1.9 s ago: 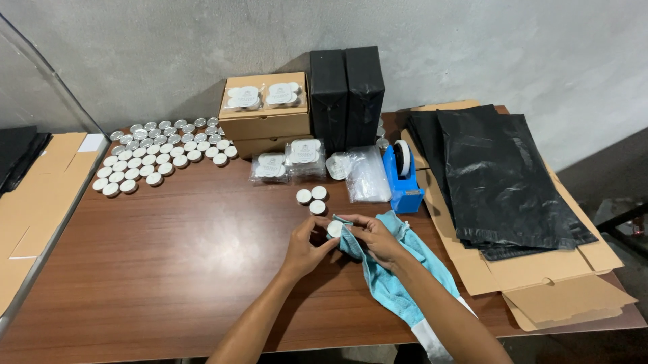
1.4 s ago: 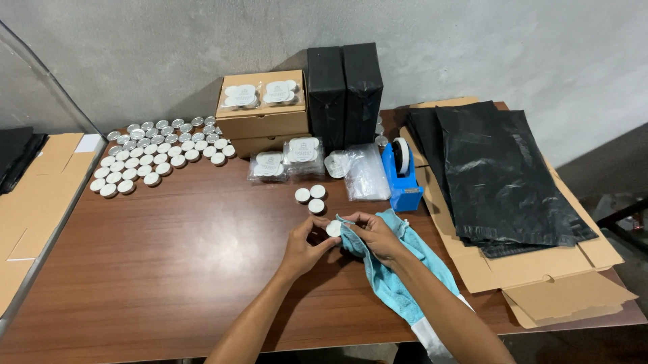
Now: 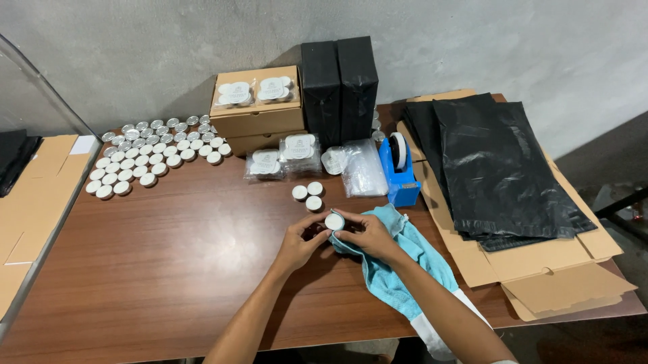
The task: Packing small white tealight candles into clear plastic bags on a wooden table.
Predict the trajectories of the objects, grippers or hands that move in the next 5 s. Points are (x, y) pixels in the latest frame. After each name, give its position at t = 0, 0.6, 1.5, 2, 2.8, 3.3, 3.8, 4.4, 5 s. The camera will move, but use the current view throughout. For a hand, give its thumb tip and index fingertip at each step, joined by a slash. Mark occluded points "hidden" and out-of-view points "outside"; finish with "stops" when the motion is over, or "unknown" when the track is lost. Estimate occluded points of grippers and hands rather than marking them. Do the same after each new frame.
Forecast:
turquoise cloth with white cuff: (403, 263) (403, 263) (404, 262) (406, 262) (409, 280) (404, 271) stops
clear plastic bag: hidden hidden hidden hidden hidden hidden hidden (358, 167) (322, 229)
white tealight candle: (334, 221) (334, 220) (325, 216) (297, 206) stops
left hand: (333, 232)/(331, 213) (332, 228)/(329, 212) (324, 226)/(320, 209) (299, 215)/(289, 207) unknown
right hand: (334, 234)/(332, 207) (332, 232)/(332, 207) (342, 218)/(337, 209) (337, 223)/(331, 214) (399, 206)/(397, 205) (454, 242)/(454, 228) (385, 210)/(387, 209) (367, 182)/(366, 184) (351, 223)/(344, 217)

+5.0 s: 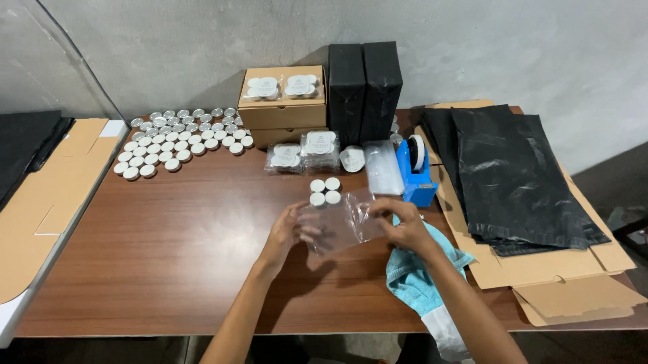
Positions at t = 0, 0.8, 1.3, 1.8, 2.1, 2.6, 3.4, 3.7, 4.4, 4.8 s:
clear plastic bag: (342, 221) (288, 191) (296, 182) (300, 183) (302, 187) (330, 197) (329, 199) (333, 204) (306, 186) (318, 193)
white tealight candle: (317, 199) (317, 199) (323, 205) (329, 211) (333, 220) stops
white tealight candle: (317, 186) (317, 186) (317, 186) (319, 177) (324, 190) (339, 184) stops
white tealight candle: (332, 184) (332, 184) (338, 186) (342, 184) (342, 190) (353, 184) stops
white tealight candle: (333, 197) (333, 197) (338, 203) (342, 206) (344, 209) (348, 212) stops
left hand: (295, 208)/(309, 202) (267, 192)/(266, 185) (275, 184)/(275, 180) (277, 184)/(278, 180) (277, 185)/(279, 180) (312, 199)/(315, 189) (314, 200)/(311, 190) (317, 202)/(316, 190) (290, 190)/(286, 179) (302, 197)/(299, 184)
right hand: (371, 218)/(366, 211) (351, 210)/(348, 191) (324, 226)/(323, 200) (317, 223)/(316, 191) (326, 231)/(324, 206) (355, 204)/(358, 194) (356, 204)/(360, 201) (370, 203)/(351, 195) (347, 226)/(355, 204) (345, 220)/(356, 208)

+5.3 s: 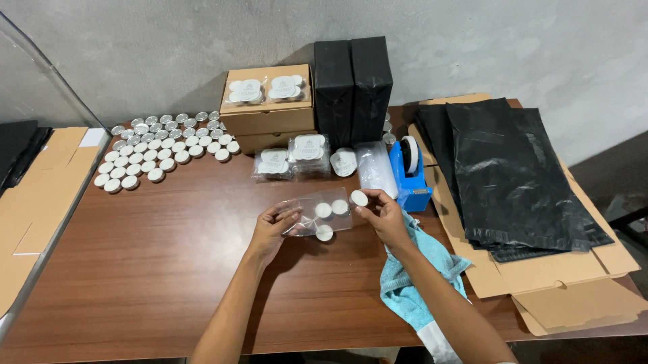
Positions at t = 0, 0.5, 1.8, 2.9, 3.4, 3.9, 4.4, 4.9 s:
clear plastic bag: (316, 212) (319, 218) (297, 195) (310, 201) (324, 213) (333, 224) stops
white tealight candle: (324, 233) (324, 233) (324, 233) (361, 217) (359, 206) (336, 227) (323, 217) (317, 224)
white tealight candle: (358, 198) (350, 215) (286, 217) (296, 219) (307, 226) (317, 237) (314, 232) (317, 241)
left hand: (299, 215)/(294, 200) (307, 218)/(306, 202) (293, 213)/(290, 197) (303, 217)/(303, 200) (313, 226)/(316, 208) (325, 239)/(329, 223) (322, 235)/(325, 219) (329, 241)/(328, 233)
right hand: (354, 208)/(360, 190) (351, 227)/(347, 203) (348, 216)/(344, 200) (356, 229)/(365, 212) (361, 217)/(361, 196) (349, 230)/(348, 217) (353, 233)/(340, 223) (358, 236)/(333, 219)

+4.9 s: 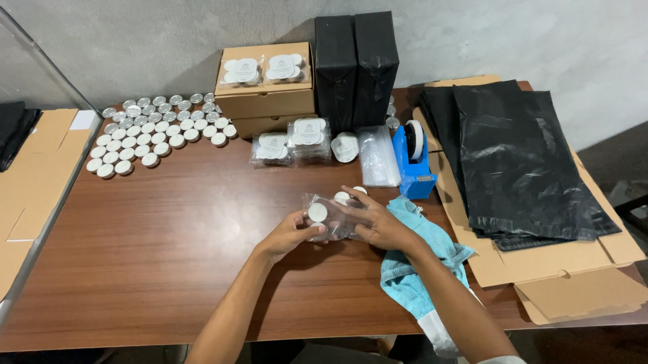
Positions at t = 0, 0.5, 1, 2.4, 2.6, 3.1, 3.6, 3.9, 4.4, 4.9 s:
clear plastic bag: (332, 216) (298, 185) (310, 192) (319, 195) (320, 196) (329, 208) (335, 216) (336, 214) (314, 197) (323, 203)
white tealight candle: (317, 212) (274, 193) (287, 197) (293, 201) (294, 200) (307, 205) (314, 210) (312, 212) (289, 204) (300, 203)
white tealight candle: (341, 198) (343, 201) (349, 215) (369, 185) (366, 192) (359, 207) (352, 228) (338, 228) (310, 213) (322, 219)
white tealight candle: (317, 231) (289, 209) (298, 215) (303, 218) (304, 217) (310, 226) (315, 230) (317, 230) (300, 222) (305, 224)
left hand: (329, 231)/(328, 222) (291, 192)/(290, 196) (301, 202)/(298, 200) (314, 206)/(308, 202) (313, 205)/(309, 201) (318, 215)/(323, 210) (321, 220)/(323, 212) (323, 228)/(322, 215) (316, 209)/(308, 200) (322, 217)/(312, 203)
right hand: (359, 225)/(334, 207) (348, 219)/(341, 205) (350, 224)/(347, 205) (367, 197)/(371, 179) (365, 203)/(367, 181) (358, 215)/(358, 193) (354, 235)/(347, 213) (359, 215)/(351, 198) (357, 210)/(362, 194) (361, 200)/(370, 179)

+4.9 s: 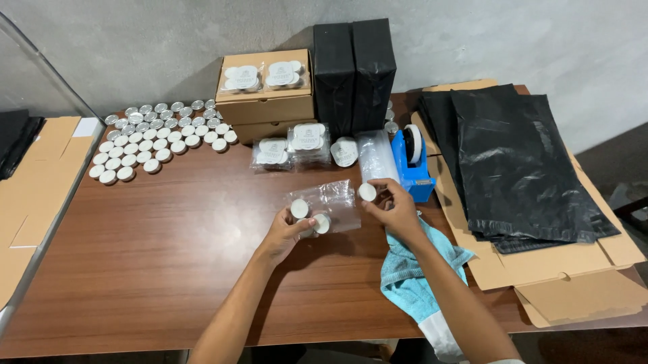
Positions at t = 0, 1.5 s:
clear plastic bag: (323, 208) (337, 223)
white tealight candle: (300, 208) (314, 219)
white tealight candle: (320, 223) (336, 237)
white tealight candle: (368, 192) (337, 215)
white tealight candle: (305, 229) (317, 239)
left hand: (322, 222)/(312, 208) (335, 233)/(327, 225)
right hand: (361, 205)/(369, 183) (346, 225)/(346, 213)

